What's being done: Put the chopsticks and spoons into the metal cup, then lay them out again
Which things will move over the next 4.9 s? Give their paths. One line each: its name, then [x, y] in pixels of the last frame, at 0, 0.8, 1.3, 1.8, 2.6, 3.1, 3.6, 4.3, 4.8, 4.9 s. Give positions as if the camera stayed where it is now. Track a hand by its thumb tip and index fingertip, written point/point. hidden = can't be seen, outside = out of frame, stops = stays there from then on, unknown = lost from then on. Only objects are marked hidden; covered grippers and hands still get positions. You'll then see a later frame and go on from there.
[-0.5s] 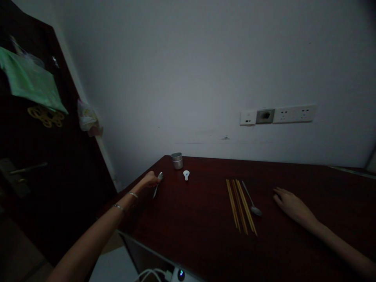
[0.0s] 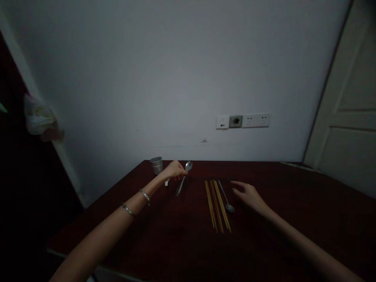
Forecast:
metal spoon with wide handle: [184, 176] [233, 176] [231, 177] [230, 178] [232, 186] [230, 188] [230, 190] [229, 191] stops
left hand: [187, 174]/[185, 177] [231, 172]/[233, 170] [231, 181]/[232, 181] [233, 170]/[228, 171] [212, 168]/[211, 170] [208, 169]/[207, 170] [207, 170]/[206, 172] [206, 172]/[205, 173] [203, 159]/[205, 161] [199, 154]/[201, 157]
right hand: [234, 189]/[230, 182] [227, 187]/[229, 192] [232, 174]/[237, 184] [232, 175]/[232, 179] [233, 186]/[234, 186] [230, 189]/[232, 186] [230, 191]/[232, 186] [230, 192]/[231, 192] [243, 186]/[243, 187] [245, 189]/[244, 188]

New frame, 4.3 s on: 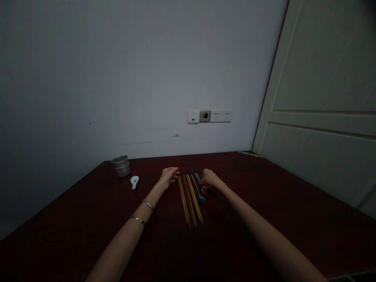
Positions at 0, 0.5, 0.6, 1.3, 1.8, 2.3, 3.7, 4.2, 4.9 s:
white ceramic soup spoon: [135, 182] [135, 182] [135, 182] [134, 183] [134, 183] [169, 170] [208, 177] [206, 181] [206, 182]
left hand: [178, 168]/[178, 170] [175, 155]/[176, 157] [170, 150]/[172, 153] [135, 183]/[130, 194] [137, 188]/[135, 193] [157, 175]/[155, 179] [171, 165]/[171, 170] [168, 169]/[169, 174] [168, 171]/[170, 176]
right hand: [201, 185]/[202, 185] [212, 177]/[212, 178] [213, 179]/[213, 179] [215, 182]/[213, 179] [215, 182]/[213, 178] [213, 173]/[209, 171] [207, 171]/[207, 173] [205, 177]/[206, 178] [205, 178]/[206, 179]

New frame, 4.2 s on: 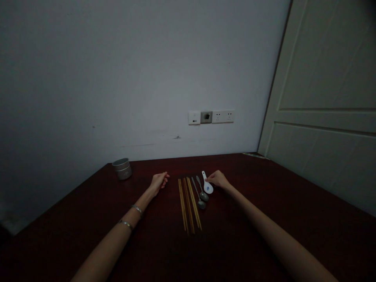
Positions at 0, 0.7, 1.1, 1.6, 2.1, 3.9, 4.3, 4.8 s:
metal cup: [122, 168] [122, 168] [122, 168] [122, 168] [122, 168] hidden [180, 159] [189, 163]
right hand: [206, 180]/[207, 181] [206, 182]/[208, 182] [206, 181]/[208, 183] [206, 181]/[209, 183] [218, 178]/[218, 180] [220, 181]/[218, 181] stops

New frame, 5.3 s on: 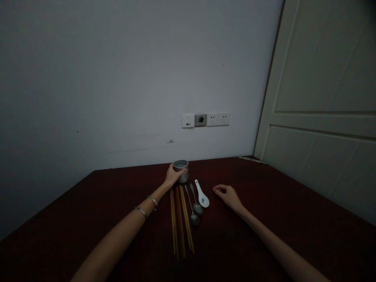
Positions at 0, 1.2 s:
left hand: [185, 170]/[179, 164] [172, 196]/[169, 200]

